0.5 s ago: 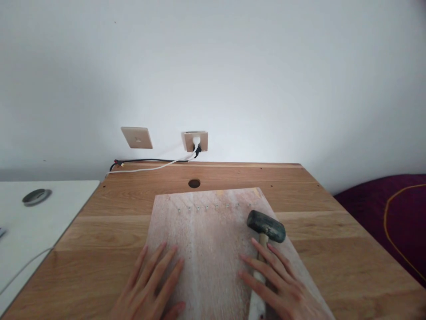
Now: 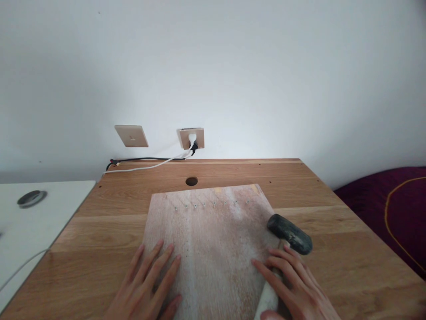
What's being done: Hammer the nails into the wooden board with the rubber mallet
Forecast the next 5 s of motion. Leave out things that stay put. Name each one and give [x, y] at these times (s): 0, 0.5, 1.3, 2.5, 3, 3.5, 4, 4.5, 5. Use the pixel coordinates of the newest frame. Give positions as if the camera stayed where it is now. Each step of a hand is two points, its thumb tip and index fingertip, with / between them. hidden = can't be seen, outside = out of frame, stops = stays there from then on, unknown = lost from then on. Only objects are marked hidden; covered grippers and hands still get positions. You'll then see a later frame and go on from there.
rubber mallet: [283, 252] [277, 259] stops
bunch of small nails: [203, 205] [203, 205] [203, 205] [203, 205] [207, 203] [206, 202] [202, 201] [194, 196] [198, 198]
left hand: [175, 293]/[179, 261] [169, 206]/[178, 206] [182, 202]/[185, 208] [184, 202]/[180, 212] [185, 204]/[182, 214] [184, 206]/[180, 216] [187, 203]/[184, 211] [192, 186]/[179, 197] [195, 207]/[195, 211]
right hand: [259, 313]/[251, 264] [265, 227]/[259, 226] [251, 198]/[248, 204] [235, 200]/[236, 208] [229, 199]/[227, 206] [225, 201]/[225, 210] [216, 204]/[216, 211] [208, 203]/[208, 210] [206, 199]/[202, 205]

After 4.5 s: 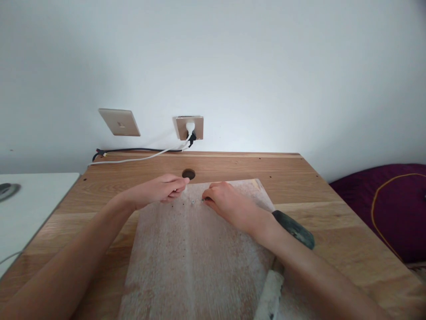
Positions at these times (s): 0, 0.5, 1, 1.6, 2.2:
bunch of small nails: [193, 193] [198, 195] [205, 202] [213, 226] [227, 234]
left hand: [190, 181]/[176, 192] [193, 203]/[193, 207] [210, 189]/[210, 200] [224, 198]/[216, 217] [223, 241]/[235, 237]
right hand: [207, 199]/[207, 207] [205, 195]/[200, 201] [222, 199]/[214, 201] [254, 206]/[244, 203] [303, 276]/[282, 258]

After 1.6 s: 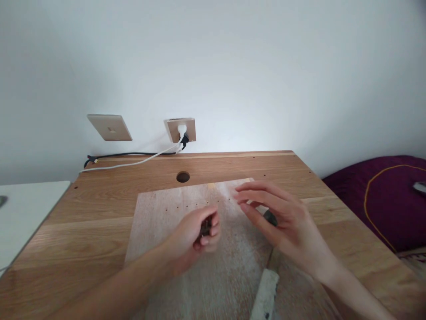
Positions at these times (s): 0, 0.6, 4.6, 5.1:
bunch of small nails: [206, 228] [223, 236] [231, 219] [231, 219]
left hand: [216, 199]/[209, 219] [217, 243]/[230, 238] unknown
right hand: [245, 206]/[234, 204] [297, 272]/[275, 257] [214, 247]/[197, 246] [180, 212]/[173, 216]

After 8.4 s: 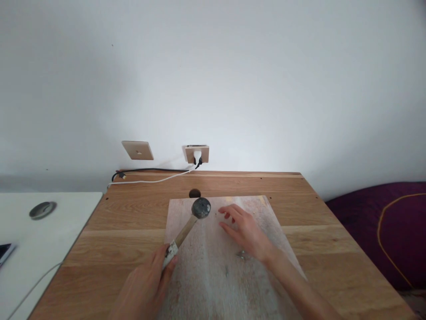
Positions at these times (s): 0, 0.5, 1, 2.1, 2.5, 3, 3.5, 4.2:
rubber mallet: [186, 231] [185, 234] [173, 235] [188, 231] [195, 230] [182, 230] [185, 233] [203, 227]
small nail: hidden hidden hidden hidden hidden [227, 217] [214, 210] hidden
left hand: [169, 259]/[174, 254] [171, 260]/[174, 255] [162, 264]/[167, 256] [173, 261]/[176, 250] [180, 257]/[183, 249] [172, 259]/[174, 250] [174, 262]/[177, 255] [189, 251]/[189, 243]
right hand: [223, 224]/[218, 216] [224, 283]/[226, 286] [213, 215]/[206, 216] [212, 218]/[208, 206] [248, 240]/[241, 240] [235, 223]/[226, 224] [219, 214]/[210, 209] [255, 234]/[248, 232]

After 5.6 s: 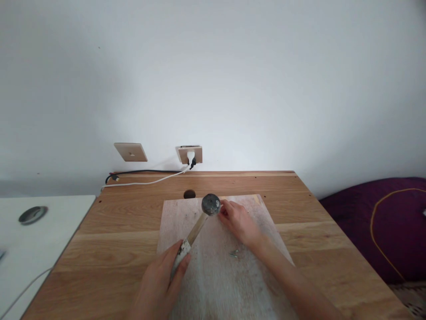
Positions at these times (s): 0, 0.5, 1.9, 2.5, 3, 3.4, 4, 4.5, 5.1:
rubber mallet: [198, 228] [209, 227] [219, 223] [210, 221] [208, 221] [217, 221] [226, 217] [227, 221] [231, 220]
small nail: [219, 211] hidden [229, 212] stops
small nail: hidden hidden hidden [249, 219] [241, 212] [241, 212] hidden hidden hidden
left hand: [185, 256]/[188, 246] [197, 251]/[199, 245] [209, 245]/[211, 240] [203, 245]/[205, 242] [199, 247]/[201, 239] [207, 244]/[210, 241] [218, 237]/[219, 232] [217, 242]/[219, 238] [221, 240]/[221, 233]
right hand: [221, 214]/[216, 209] [252, 238]/[245, 235] [245, 227]/[240, 221] [249, 221]/[244, 222] [242, 213]/[237, 214] [241, 213]/[237, 209] [239, 260]/[232, 258] [256, 213]/[251, 213] [249, 213]/[248, 209]

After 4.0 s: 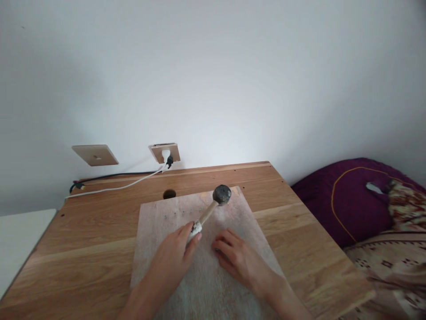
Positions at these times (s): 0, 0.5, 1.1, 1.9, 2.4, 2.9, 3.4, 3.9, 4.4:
rubber mallet: [208, 213] [209, 217] [213, 215] [225, 249] [237, 248] [297, 226] [246, 233] [207, 267] [220, 263]
wooden board: [201, 249] [201, 249] [201, 249] [201, 249] [216, 249] [278, 231] [230, 238] [186, 261] [185, 257]
left hand: [198, 234]/[200, 229] [197, 240]/[200, 235] [201, 238]/[202, 229] [191, 280]/[206, 258] [175, 297]/[175, 260] [250, 275]/[248, 242] [185, 266]/[186, 246] outside/[149, 299] [165, 296]/[165, 276]
right hand: [220, 253]/[213, 253] [236, 206]/[230, 206] [229, 206]/[228, 203] [272, 238]/[273, 228] [275, 260]/[268, 245] [336, 246]/[321, 242] [297, 261]/[280, 247] [236, 273]/[231, 244] [242, 244]/[240, 227]

